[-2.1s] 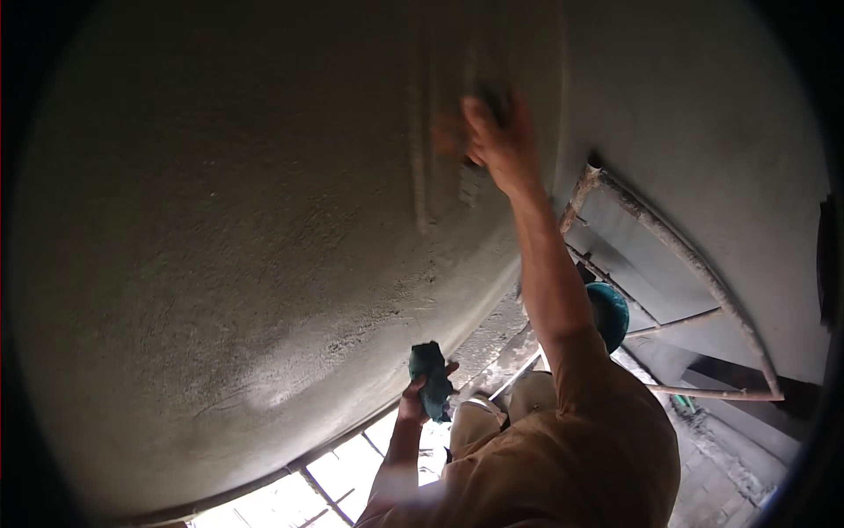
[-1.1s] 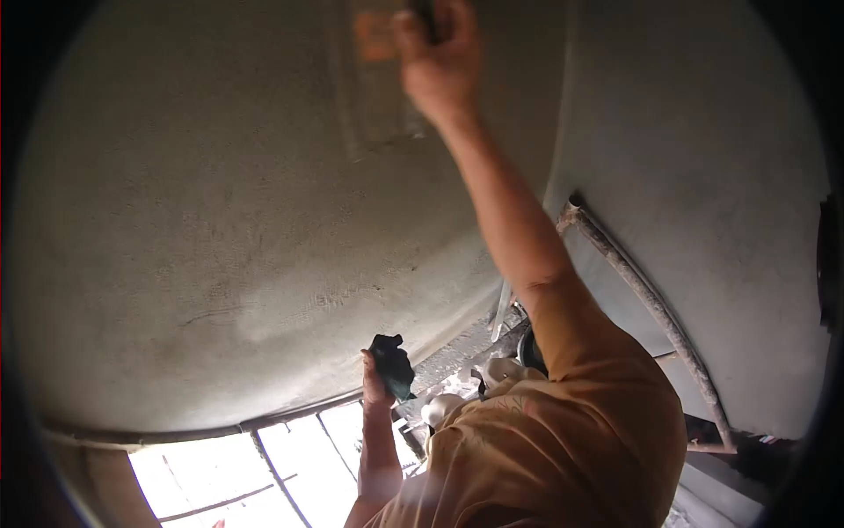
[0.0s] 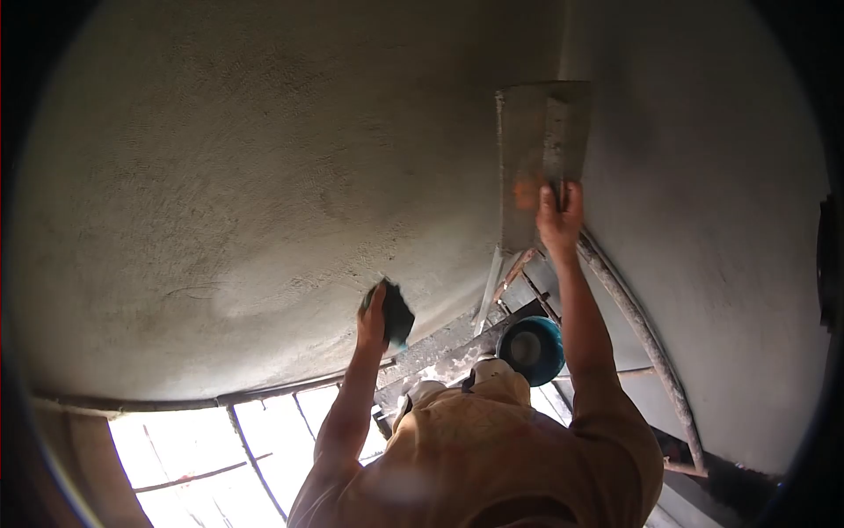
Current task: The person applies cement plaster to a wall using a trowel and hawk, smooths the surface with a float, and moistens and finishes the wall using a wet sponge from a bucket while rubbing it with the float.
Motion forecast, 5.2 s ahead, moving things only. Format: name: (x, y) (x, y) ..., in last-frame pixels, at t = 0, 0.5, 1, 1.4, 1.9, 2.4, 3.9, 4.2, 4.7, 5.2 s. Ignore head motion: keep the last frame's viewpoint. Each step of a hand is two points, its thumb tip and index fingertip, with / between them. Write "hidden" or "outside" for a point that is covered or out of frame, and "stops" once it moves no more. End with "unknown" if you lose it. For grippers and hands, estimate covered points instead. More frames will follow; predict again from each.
rectangular steel plastering trowel: (543, 161) (571, 135) (465, 155) (435, 103) (426, 103) (270, 184) (348, 244) (270, 309) (181, 324) (302, 298)
dark green sponge: (392, 314) (450, 242) (370, 343) (347, 365) (347, 349) (346, 351) (307, 419) (311, 380) (299, 405) (294, 427)
left hand: (380, 283)/(391, 283) (454, 232)/(454, 226) (367, 318)/(370, 318) (337, 344)/(344, 346) (338, 328)/(348, 326) (331, 332)/(347, 331) (289, 412)/(301, 402) (290, 373)/(304, 363) (280, 401)/(294, 395) (275, 417)/(287, 408)
right hand: (544, 187)/(552, 182) (570, 164)/(583, 161) (458, 182)/(469, 183) (450, 87)/(468, 82) (444, 94)/(459, 94) (278, 152)/(285, 142) (347, 271)/(344, 271) (295, 325)/(295, 321) (181, 343)/(185, 341) (313, 318)/(318, 314)

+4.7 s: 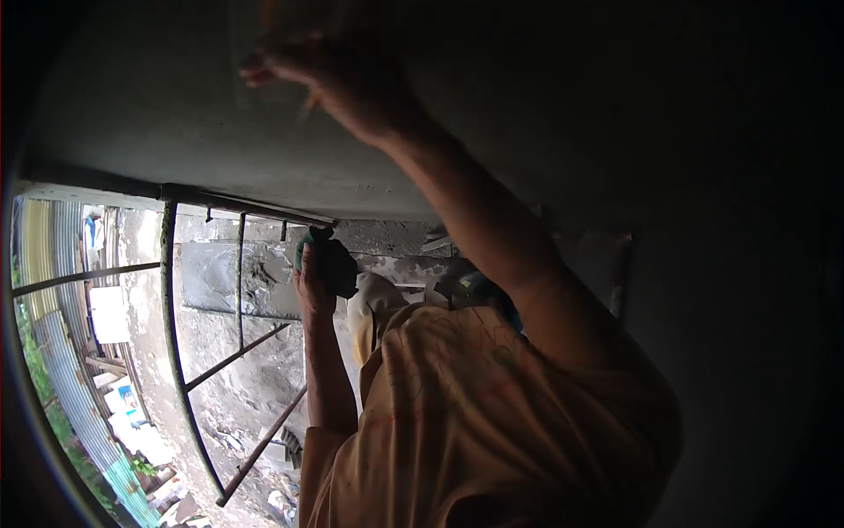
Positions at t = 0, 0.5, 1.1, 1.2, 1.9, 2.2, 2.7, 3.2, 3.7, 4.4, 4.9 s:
rectangular steel plastering trowel: (301, 33) (422, 131) (483, 103) (489, 45) (326, 95) (466, 157) (405, 105) (460, 88) (602, 178) (515, 143) (486, 148)
dark green sponge: (331, 264) (292, 286) (319, 281) (332, 284) (401, 270) (369, 306) (378, 273) (368, 271) (364, 292) (350, 307) (312, 313)
left hand: (305, 246)/(327, 245) (270, 261)/(291, 253) (300, 251)/(325, 240) (308, 254)/(335, 245) (382, 238)/(402, 229) (346, 280)/(366, 268) (360, 247)/(381, 241) (350, 245)/(373, 235) (345, 270)/(362, 267) (331, 291)/(346, 281) (287, 300)/(304, 287)
right hand: (274, 67)/(262, 71) (421, 164)/(425, 162) (452, 144)/(443, 137) (449, 124)/(436, 118) (336, 147)/(342, 135) (467, 180)/(470, 176) (408, 150)/(406, 126) (449, 129)/(443, 111) (584, 184)/(576, 183) (494, 160)/(483, 156) (475, 161)/(467, 157)

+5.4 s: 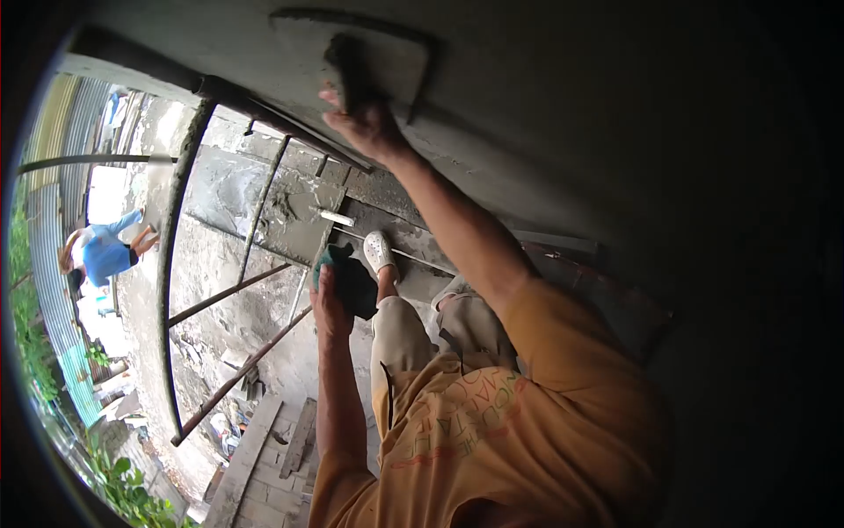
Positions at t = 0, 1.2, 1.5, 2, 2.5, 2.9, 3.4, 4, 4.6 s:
rectangular steel plastering trowel: (353, 63) (651, 376) (645, 362) (617, 319) (579, 258) (603, 215) (612, 232) (602, 240) (635, 248)
dark green sponge: (348, 281) (568, 329) (632, 280) (553, 306) (529, 273) (460, 255) (463, 245) (424, 233) (470, 234)
left hand: (322, 264)/(341, 253) (594, 330)/(595, 327) (646, 265)/(639, 258) (570, 304)/(576, 301) (545, 259)/(540, 250) (476, 242)/(471, 236) (474, 240)/(474, 231) (434, 229)/(436, 222) (479, 232)/(480, 223)
right hand: (332, 117)/(333, 102) (638, 371)/(633, 363) (631, 362)/(625, 358) (604, 330)/(598, 325) (573, 261)/(569, 254) (598, 224)/(588, 222) (611, 234)/(603, 231) (605, 237)/(596, 234) (634, 248)/(627, 240)

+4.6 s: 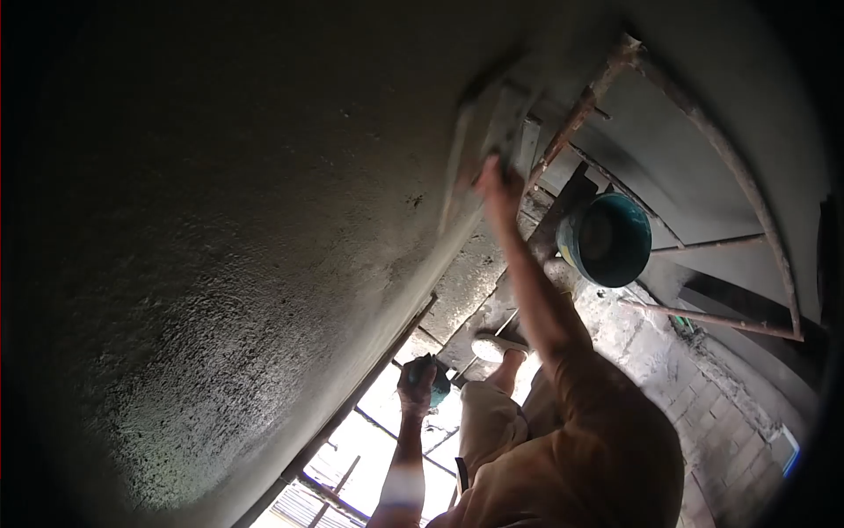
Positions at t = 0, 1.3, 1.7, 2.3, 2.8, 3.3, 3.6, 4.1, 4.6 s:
rectangular steel plastering trowel: (491, 145) (673, 160) (511, 148) (511, 111) (484, 110) (406, 208) (466, 186) (452, 182) (497, 129)
dark green sponge: (430, 380) (462, 259) (437, 372) (406, 399) (411, 414) (395, 425) (403, 415) (407, 425) (414, 429)
left hand: (433, 368)/(426, 360) (457, 232)/(481, 241) (425, 353)/(426, 346) (392, 387)/(396, 379) (402, 400)/(402, 395) (390, 409)/(388, 403) (398, 402)/(395, 396) (400, 409)/(396, 403) (408, 414)/(404, 408)
right hand: (487, 151)/(477, 159) (686, 170)/(675, 201) (512, 157)/(509, 164) (510, 117)/(504, 145) (499, 102)/(487, 136) (457, 183)/(428, 212) (481, 177)/(466, 188) (444, 202)/(442, 199) (487, 141)/(486, 145)

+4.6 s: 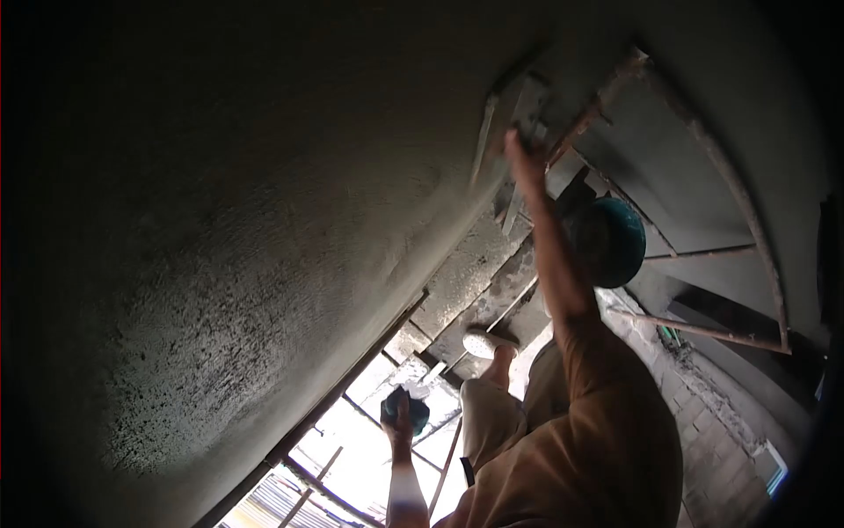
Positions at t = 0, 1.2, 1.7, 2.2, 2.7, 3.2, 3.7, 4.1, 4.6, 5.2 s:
rectangular steel plastering trowel: (512, 121) (433, 159) (507, 144) (514, 118) (538, 81) (522, 27) (359, 279) outside hidden (248, 425)
dark green sponge: (407, 413) (422, 412) (429, 416) (422, 403) (423, 402) (422, 396) (406, 427) (401, 450) (396, 449) (416, 498)
left hand: (403, 397)/(398, 391) (420, 397)/(412, 391) (425, 400)/(419, 396) (422, 388)/(412, 382) (422, 386)/(414, 381) (421, 379)/(411, 374) (408, 409)/(397, 406) (388, 437)/(381, 431) (384, 442)/(373, 433) (393, 499)/(391, 489)
right hand: (502, 131)/(500, 135) (435, 201)/(431, 202) (498, 151)/(495, 150) (510, 123)/(508, 130) (524, 95)/(524, 101) (505, 44)/(508, 55) (346, 325)/(348, 322) unknown

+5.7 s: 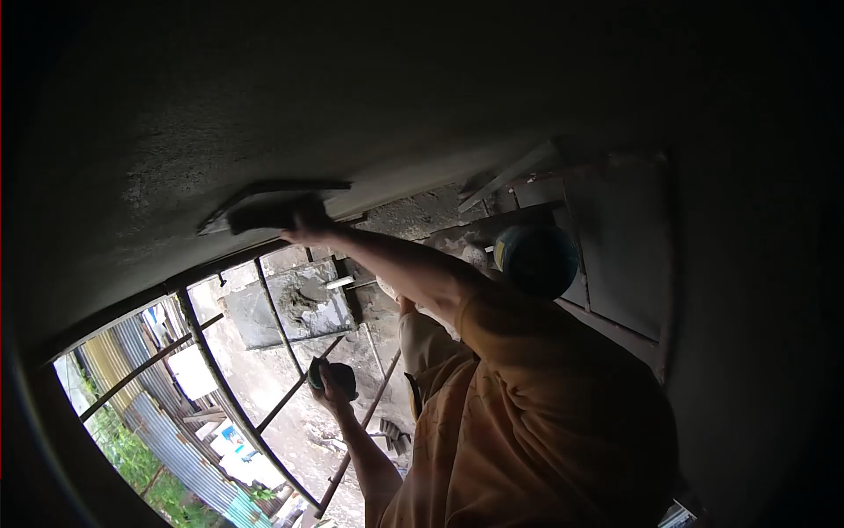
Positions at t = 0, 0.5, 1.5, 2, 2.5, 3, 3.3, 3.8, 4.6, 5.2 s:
rectangular steel plastering trowel: (266, 211) (582, 48) (687, 68) (661, 81) (641, 92) (307, 186) (85, 274) (101, 240) (158, 158) (316, 199)
dark green sponge: (335, 380) (330, 348) (346, 317) (333, 346) (321, 373) (312, 396) (305, 393) (308, 378) (298, 380) (314, 398)
left hand: (321, 365)/(317, 362) (321, 332)/(317, 327) (346, 300)/(336, 298) unknown
right hand: (286, 230)/(292, 213) (534, 60)/(493, 46) (679, 93)/(659, 93) unknown

